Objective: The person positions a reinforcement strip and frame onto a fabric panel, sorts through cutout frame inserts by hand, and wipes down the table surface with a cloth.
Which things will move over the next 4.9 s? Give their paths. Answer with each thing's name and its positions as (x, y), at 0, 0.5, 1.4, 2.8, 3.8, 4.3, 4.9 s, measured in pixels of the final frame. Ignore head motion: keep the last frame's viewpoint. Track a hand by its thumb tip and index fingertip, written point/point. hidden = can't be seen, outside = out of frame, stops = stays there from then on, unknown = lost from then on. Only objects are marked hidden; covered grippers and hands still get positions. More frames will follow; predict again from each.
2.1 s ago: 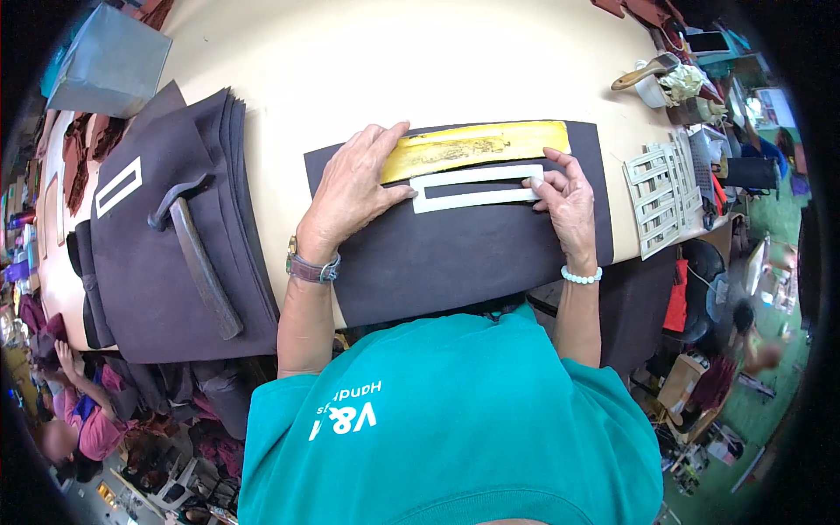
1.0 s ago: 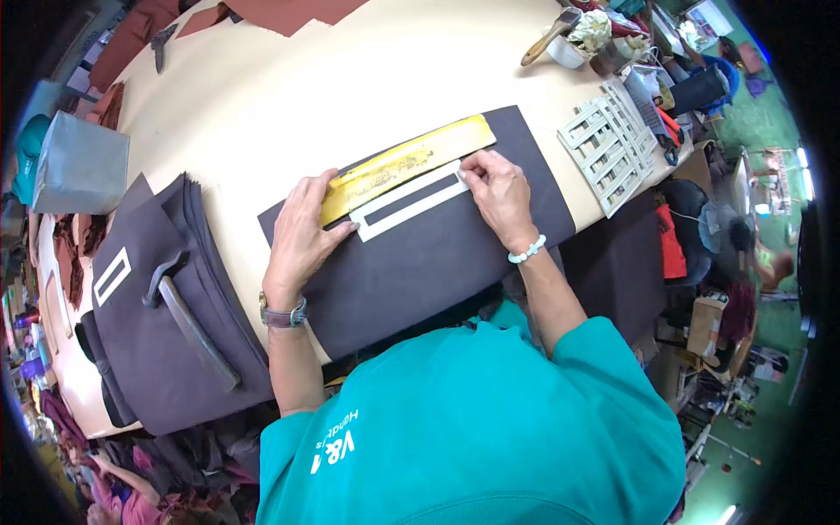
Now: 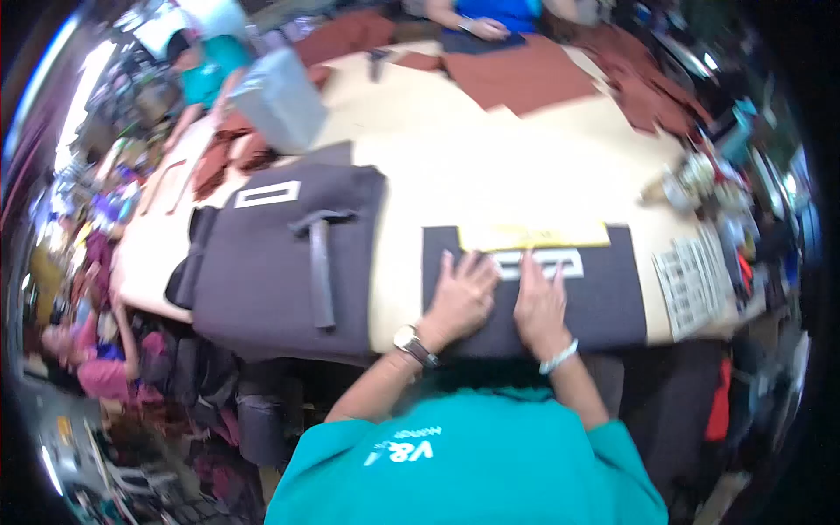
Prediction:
dark fabric panel: (532, 289) (528, 288) (524, 296) (246, 306) (274, 273) (281, 278) (295, 253)
white rectangular frame insert: (535, 265) (535, 265) (535, 265) (204, 225) (275, 192) (273, 194) (270, 197)
long yellow strip: (533, 236) (533, 236) (584, 186) stops
metal hammer: (320, 265) (320, 265) (320, 265) hidden hidden hidden (381, 245)
left hand: (485, 294)/(494, 269) (479, 293)/(477, 273) (450, 285)/(418, 260) (140, 257)/(136, 239) (276, 198)/(256, 188) (284, 188)/(265, 182) (293, 189)/(266, 182)
right hand: (529, 288)/(533, 257) (604, 270)/(608, 245) (586, 202)/(597, 186) (289, 203)/(300, 148) (330, 177)/(349, 143) (349, 245)/(340, 215) (404, 198)/(403, 192)

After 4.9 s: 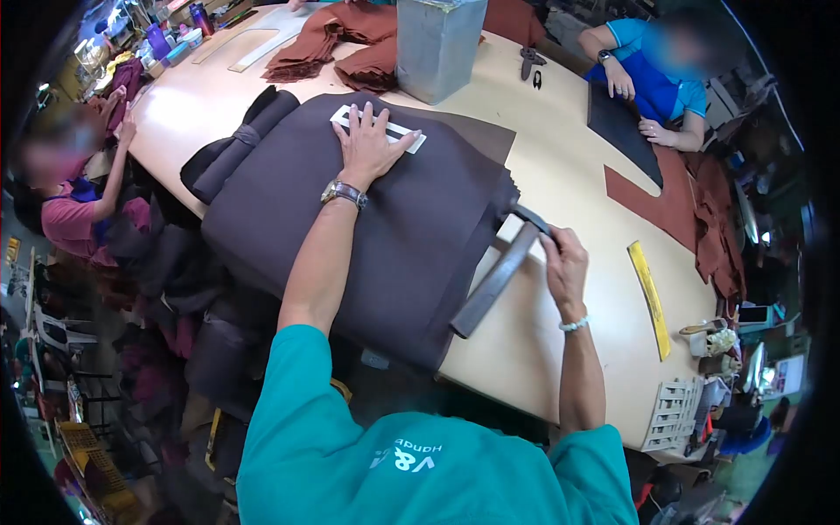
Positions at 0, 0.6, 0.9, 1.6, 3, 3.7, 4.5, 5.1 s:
white rectangular frame insert: (378, 129) (380, 130) (410, 141) stops
metal hammer: (503, 269) (433, 246) (445, 257) stops
bunch of pale frame inserts: (671, 415) (671, 415) (671, 415) (678, 413) (674, 395) (567, 335) (575, 337) (576, 338)
pale rectangular frame insert: hidden hidden hidden hidden (690, 400) (670, 375) (655, 398) (655, 398)
pale rectangular frame insert: hidden hidden hidden hidden hidden (679, 405) (682, 398) (656, 389)
left hand: (417, 139)/(383, 110) (407, 140)/(384, 111) (425, 131)/(427, 103) unknown
right hand: (542, 235)/(542, 227) (475, 217)/(480, 198) (603, 340)/(618, 328) (675, 418)/(682, 416) (702, 395)/(701, 391) (644, 393)/(664, 384) (667, 412)/(675, 409) (679, 418)/(689, 413)

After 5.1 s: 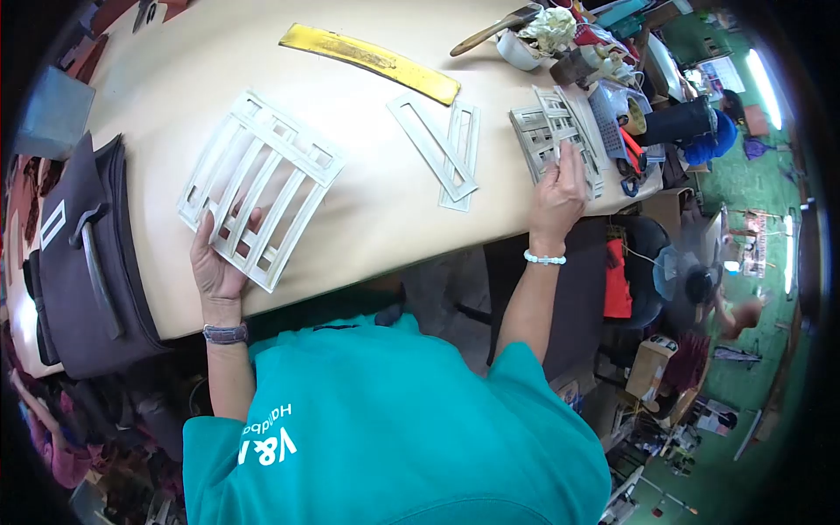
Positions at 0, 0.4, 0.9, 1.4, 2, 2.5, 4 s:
bunch of pale frame inserts: (260, 189) (261, 189) (273, 180) (280, 160) (275, 152) (267, 183) (282, 205)
pale rectangular frame insert: hidden hidden hidden hidden (368, 200) (432, 166) (433, 126)
left hand: (200, 219)/(224, 193) (201, 216)/(224, 191) (226, 211)/(247, 183) (240, 191)/(261, 163) (287, 209)/(285, 177) (262, 204)/(270, 175) (221, 200)/(249, 192)
right hand: (551, 161)/(564, 144) (559, 156)/(564, 137) (383, 175)/(389, 140) (305, 204)/(303, 177) (335, 201)/(336, 177) (421, 154)/(426, 127) (411, 140)/(420, 109)

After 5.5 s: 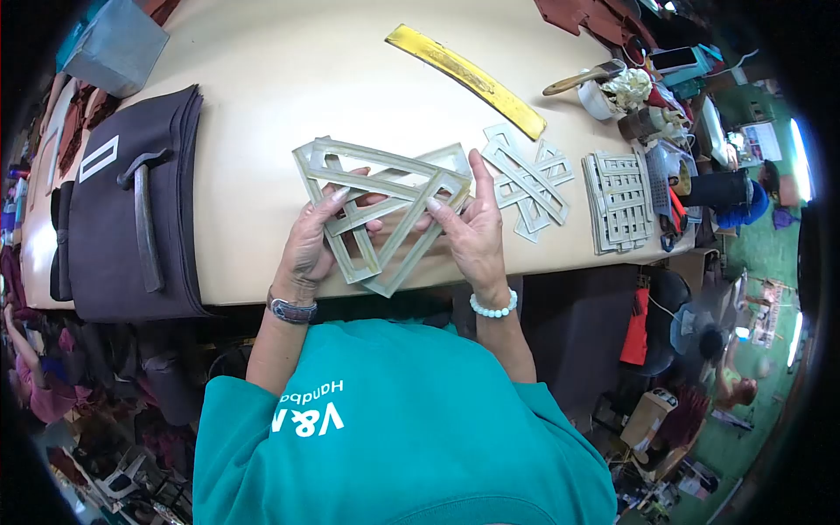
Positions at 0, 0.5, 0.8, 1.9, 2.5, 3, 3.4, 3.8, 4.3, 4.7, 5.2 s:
bunch of pale frame inserts: (381, 203) (389, 208) (389, 193) (383, 183) (393, 179) (388, 171) (376, 157) (373, 130) (406, 196) (377, 156) (269, 136)
pale rectangular frame insert: (417, 234) (477, 260) (464, 237) (486, 229) (539, 256) (528, 188) stops
pale rectangular frame insert: hidden hidden hidden hidden hidden (402, 168) (396, 172) (390, 169) (416, 234) (438, 269) (485, 262)
left hand: (335, 185)/(366, 172) (361, 191)/(383, 187) (363, 176)/(389, 172) (351, 156)/(336, 136) (416, 184)/(389, 139) (352, 164)/(328, 142) (351, 164)/(334, 147) (351, 173)/(316, 138) (382, 183)/(401, 195) (346, 161)/(369, 153) (224, 149)/(245, 124)
right hand: (432, 200)/(470, 153) (470, 223)/(485, 173) (458, 242)/(468, 189) (489, 239)/(485, 189) (534, 252)/(547, 206) (552, 184)/(565, 160) (417, 184)/(428, 144) (388, 166)/(389, 160) (419, 233)/(417, 219) (454, 269)/(449, 263) (500, 259)/(486, 254)

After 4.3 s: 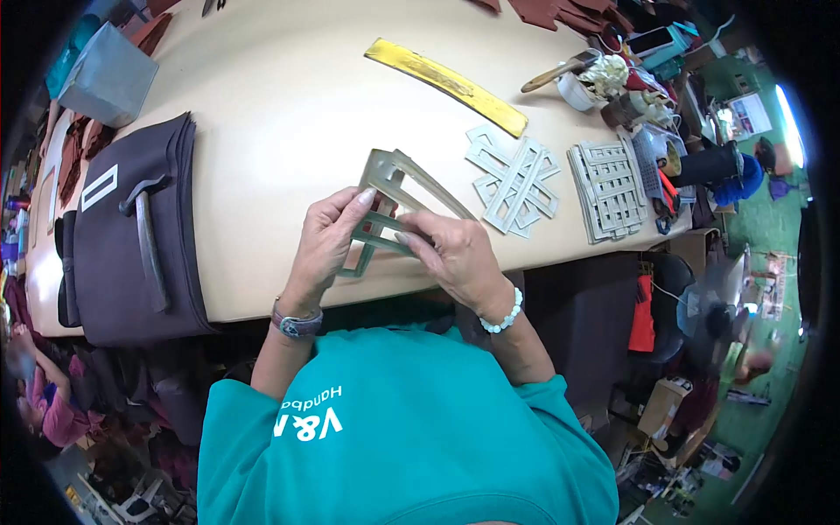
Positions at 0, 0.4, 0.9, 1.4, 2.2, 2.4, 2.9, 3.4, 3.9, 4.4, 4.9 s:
bunch of pale frame inserts: (394, 203) (363, 167) (260, 157) (361, 188) (361, 188) (361, 188) (361, 188) (361, 188) (361, 188) (361, 188) (354, 197)
pale rectangular frame insert: (407, 239) (434, 271) (480, 261) (447, 257) (436, 269) (439, 266) (423, 255) (409, 247) (451, 251) (526, 237) (556, 190)
left hand: (368, 192)/(387, 202) (333, 174)/(355, 165) (219, 172)/(237, 147) (368, 188)/(346, 155) (399, 200)/(407, 191) (402, 206)/(407, 207) (384, 192)/(377, 206) (363, 183)/(365, 203) (228, 177)/(247, 203) (442, 254)/(442, 251) (319, 201)/(296, 183)
right hand: (408, 237)/(405, 224) (445, 269)/(441, 264) (490, 255)/(476, 253) (454, 248)/(438, 242) (423, 269)/(414, 248) (426, 264)/(417, 248) (418, 259)/(407, 245) (405, 254)/(395, 242) (444, 255)/(436, 241) (521, 232)/(518, 216) (558, 182)/(571, 164)

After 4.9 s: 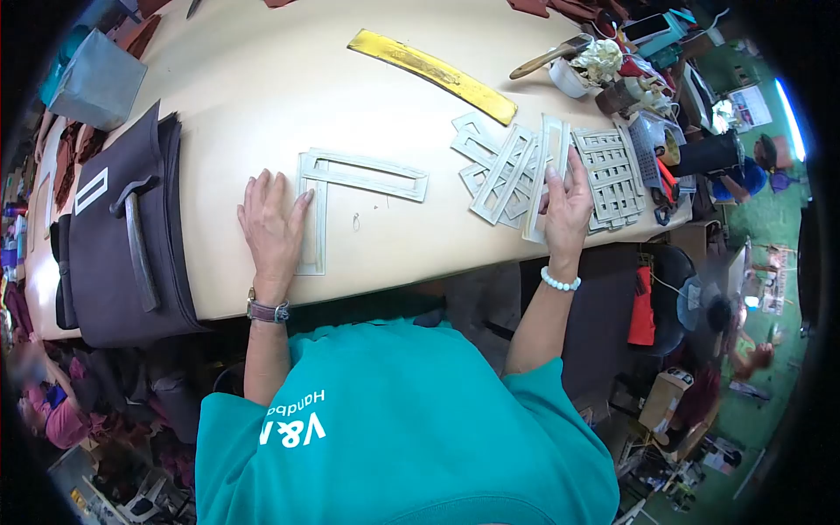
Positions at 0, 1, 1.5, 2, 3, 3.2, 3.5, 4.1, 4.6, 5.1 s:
bunch of pale frame inserts: (339, 190) (249, 205) (367, 168) (498, 148) stops
pale rectangular frame insert: (546, 179) (511, 163) (543, 158) hidden hidden hidden hidden hidden hidden hidden
left hand: (301, 196)/(278, 178) (238, 195)/(238, 187) (356, 148)/(379, 132) (330, 189)/(305, 149) (408, 240)/(381, 181) (409, 254)/(383, 195) (414, 232)/(384, 175) (398, 247)/(365, 188) (397, 233)/(372, 174) (365, 290)/(349, 230)
right hand: (548, 170)/(563, 151) (522, 180)/(527, 165) (439, 188)/(454, 143) (544, 168)/(566, 151) (440, 232)/(446, 211) (436, 231)/(440, 209) (433, 228)/(438, 209) (432, 219)/(439, 202) (431, 220)/(440, 200) (437, 224)/(448, 205)

